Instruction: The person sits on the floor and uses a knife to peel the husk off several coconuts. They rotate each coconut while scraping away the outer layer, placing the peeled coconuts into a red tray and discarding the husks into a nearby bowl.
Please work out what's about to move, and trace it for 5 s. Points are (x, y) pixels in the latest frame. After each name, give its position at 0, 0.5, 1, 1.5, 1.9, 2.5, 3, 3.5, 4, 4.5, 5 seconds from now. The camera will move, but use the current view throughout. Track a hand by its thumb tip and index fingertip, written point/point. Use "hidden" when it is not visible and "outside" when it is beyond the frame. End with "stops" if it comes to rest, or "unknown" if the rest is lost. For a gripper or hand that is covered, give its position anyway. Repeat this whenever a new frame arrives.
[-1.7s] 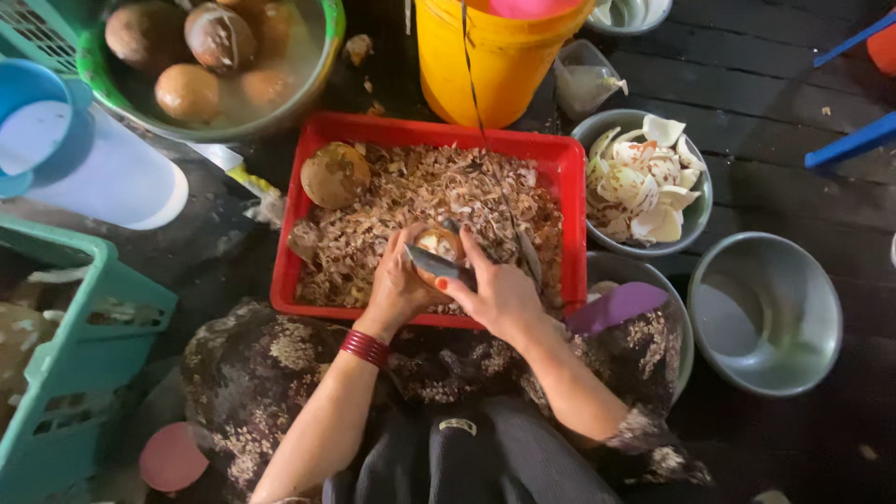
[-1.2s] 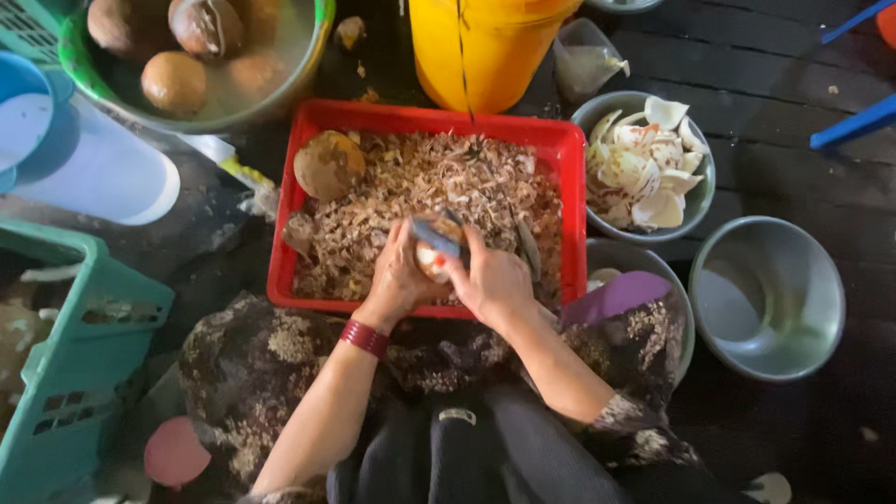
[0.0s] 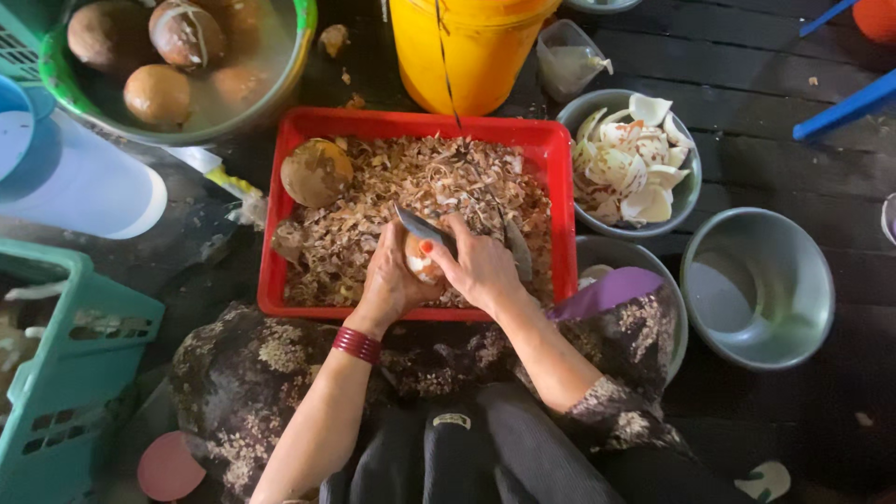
brown coconut with white peeled patches: (426, 255) (428, 245) (430, 243) (433, 244) (430, 236) (429, 236) (427, 250) stops
broad knife with wooden handle: (444, 242) (445, 265) (463, 258) (452, 237) (436, 245) (441, 250) (483, 278) (487, 272) (449, 260) (449, 230) (441, 224)
left hand: (445, 278)/(416, 219) (455, 286)/(418, 218) (464, 282)/(407, 207) (455, 271)/(417, 211) (449, 246)/(414, 210) (452, 262)/(414, 212) (455, 278)/(402, 217) (447, 289)/(388, 218) (449, 280)/(414, 209) (451, 282)/(419, 219) (458, 278)/(416, 221)
right hand: (424, 244)/(447, 214) (422, 266)/(449, 220) (444, 257)/(454, 217) (450, 231)/(460, 210) (422, 247)/(441, 231) (419, 249)/(441, 230) (478, 215)/(475, 244) (478, 216)/(453, 234) (435, 261)/(455, 217) (444, 237)/(456, 234) (438, 237)/(443, 245)

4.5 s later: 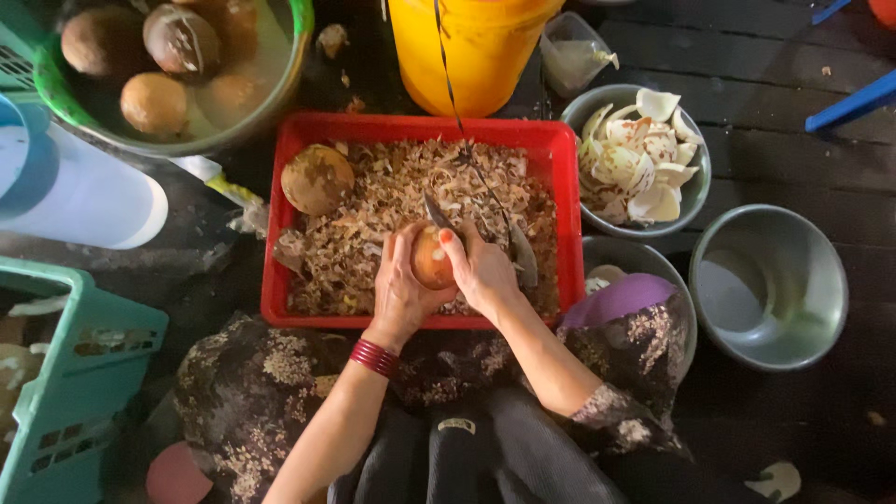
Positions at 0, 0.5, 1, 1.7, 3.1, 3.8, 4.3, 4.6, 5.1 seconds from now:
brown coconut with white peeled patches: (434, 256) (433, 252) (428, 253) (431, 263) (428, 251) (424, 250) (429, 249) (426, 240) (428, 242)
broad knife with wooden handle: (451, 232) (443, 226) (454, 263) (438, 233) (445, 276) (433, 232) (441, 268) (431, 249) (438, 251)
left hand: (454, 286)/(420, 222) (461, 282)/(417, 224) (455, 284)/(408, 219) (458, 287)/(419, 233) (453, 267)/(415, 223) (457, 257)/(412, 228) (456, 275)/(412, 229) (433, 248)/(407, 234) (457, 255)/(403, 226)
right hand: (446, 240)/(459, 235) (440, 240)/(446, 247) (434, 261)/(446, 222) (440, 240)/(449, 239) (431, 288)/(455, 225) (437, 235)/(450, 232) (429, 276)/(464, 224) (419, 253)/(457, 226) (448, 208)/(451, 247)

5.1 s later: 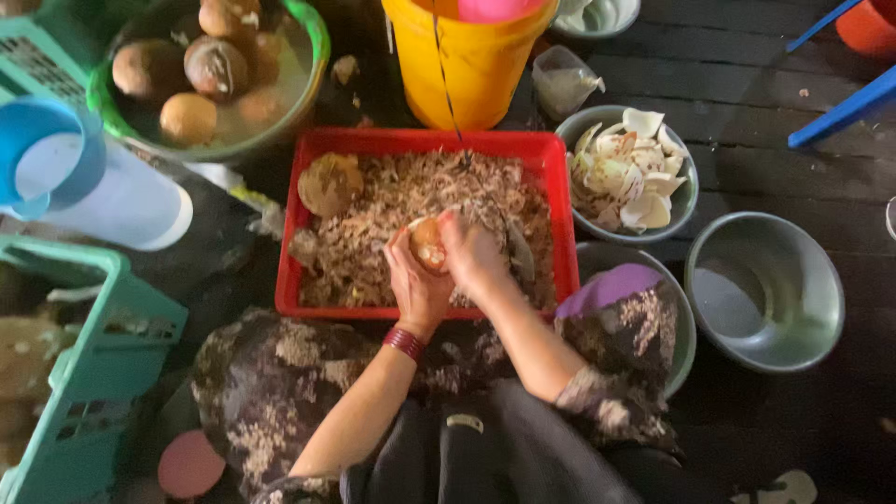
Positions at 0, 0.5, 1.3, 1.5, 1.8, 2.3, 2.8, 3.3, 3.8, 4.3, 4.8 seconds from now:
brown coconut with white peeled patches: (430, 244) (433, 243) (432, 248) (438, 256) (425, 254) (429, 248) (438, 250) (427, 245) (433, 257) (433, 267) (436, 254)
broad knife with wooden handle: (435, 241) (441, 242) (435, 234) (443, 213) (491, 292) (442, 248) (482, 288) (441, 252) (446, 227) (438, 233) (440, 245)
left hand: (457, 256)/(407, 229) (463, 274)/(422, 212) (443, 251)/(422, 228) (463, 279)/(427, 224) (452, 284)/(409, 222) (451, 267)/(416, 221) (454, 276)/(419, 224) (452, 270)/(409, 220) (456, 278)/(418, 218) (452, 275)/(420, 230) (452, 280)/(423, 224)
right hand: (448, 213)/(452, 252) (435, 249)/(452, 208) (432, 251)/(456, 243) (446, 225)/(449, 229) (455, 240)/(446, 236) (423, 266)/(452, 224) (460, 205)/(456, 243) (425, 273)/(452, 217) (440, 243)/(462, 236) (436, 253)/(457, 247) (433, 274)/(460, 230)

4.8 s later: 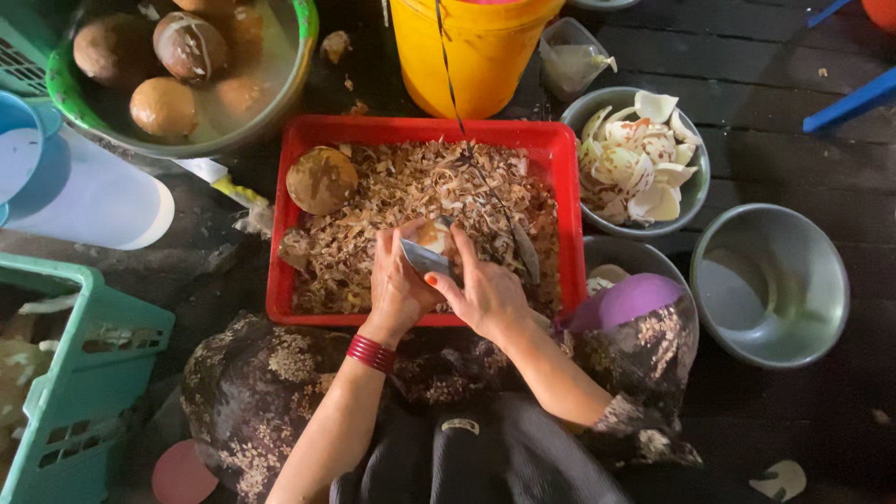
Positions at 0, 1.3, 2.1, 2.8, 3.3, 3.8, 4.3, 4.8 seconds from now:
broad knife with wooden handle: (444, 266) (497, 227) (487, 219) stops
small dark metal peeler: hidden hidden hidden hidden (493, 228) (489, 223) (488, 206) (481, 209)
left hand: (450, 279)/(420, 221) (456, 292)/(416, 222) (453, 289)/(415, 221) (454, 289)/(417, 221) (457, 290)/(419, 214) (143, 39)/outside (381, 219)/(353, 154) (452, 285)/(419, 215)
right hand: (431, 276)/(459, 225) (511, 212)/(505, 182) (497, 266)/(484, 241) (499, 258)/(498, 217) (483, 245)/(489, 210) (479, 242)/(485, 215) (486, 226)/(484, 215) (475, 222)/(472, 218)

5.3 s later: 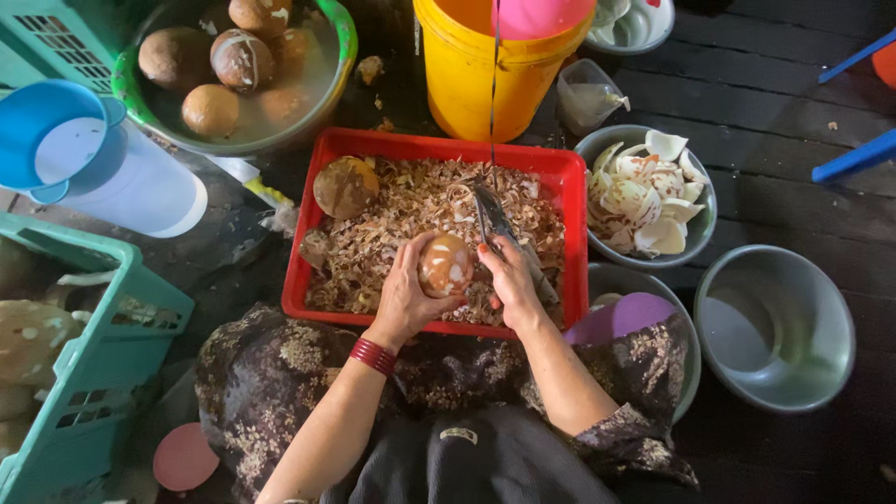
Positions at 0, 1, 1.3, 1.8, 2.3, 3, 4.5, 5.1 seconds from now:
small dark metal peeler: (486, 235) (471, 235) (470, 237) (471, 237) (486, 236) (487, 236) (465, 241) (464, 238)

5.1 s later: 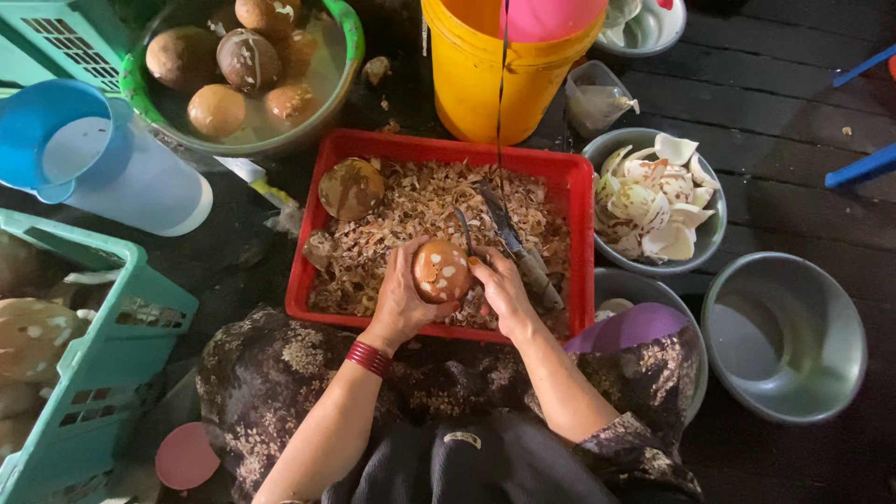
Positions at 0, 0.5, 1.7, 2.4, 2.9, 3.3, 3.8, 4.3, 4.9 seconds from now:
broad knife with wooden handle: (514, 245) (514, 245) (514, 245) (530, 259) (497, 257) (463, 285) (461, 282) (456, 283) (535, 221)
small dark metal peeler: (469, 242) (469, 242) (475, 255) (499, 304) hidden hidden hidden hidden hidden
left hand: (457, 310)/(427, 237) (460, 307)/(426, 238) (455, 282)/(429, 234) (460, 256)/(456, 241) (461, 294)/(436, 235) (461, 294)/(440, 238) (465, 297)/(441, 240) (461, 284)/(437, 236) (474, 291)/(438, 232)
right hand: (473, 261)/(469, 250) (475, 262)/(471, 251) (473, 272)/(482, 257) (530, 263)/(531, 238) (487, 271)/(493, 246) (444, 297)/(471, 242) (448, 293)/(469, 251) (443, 292)/(468, 246) (492, 290)/(488, 261)

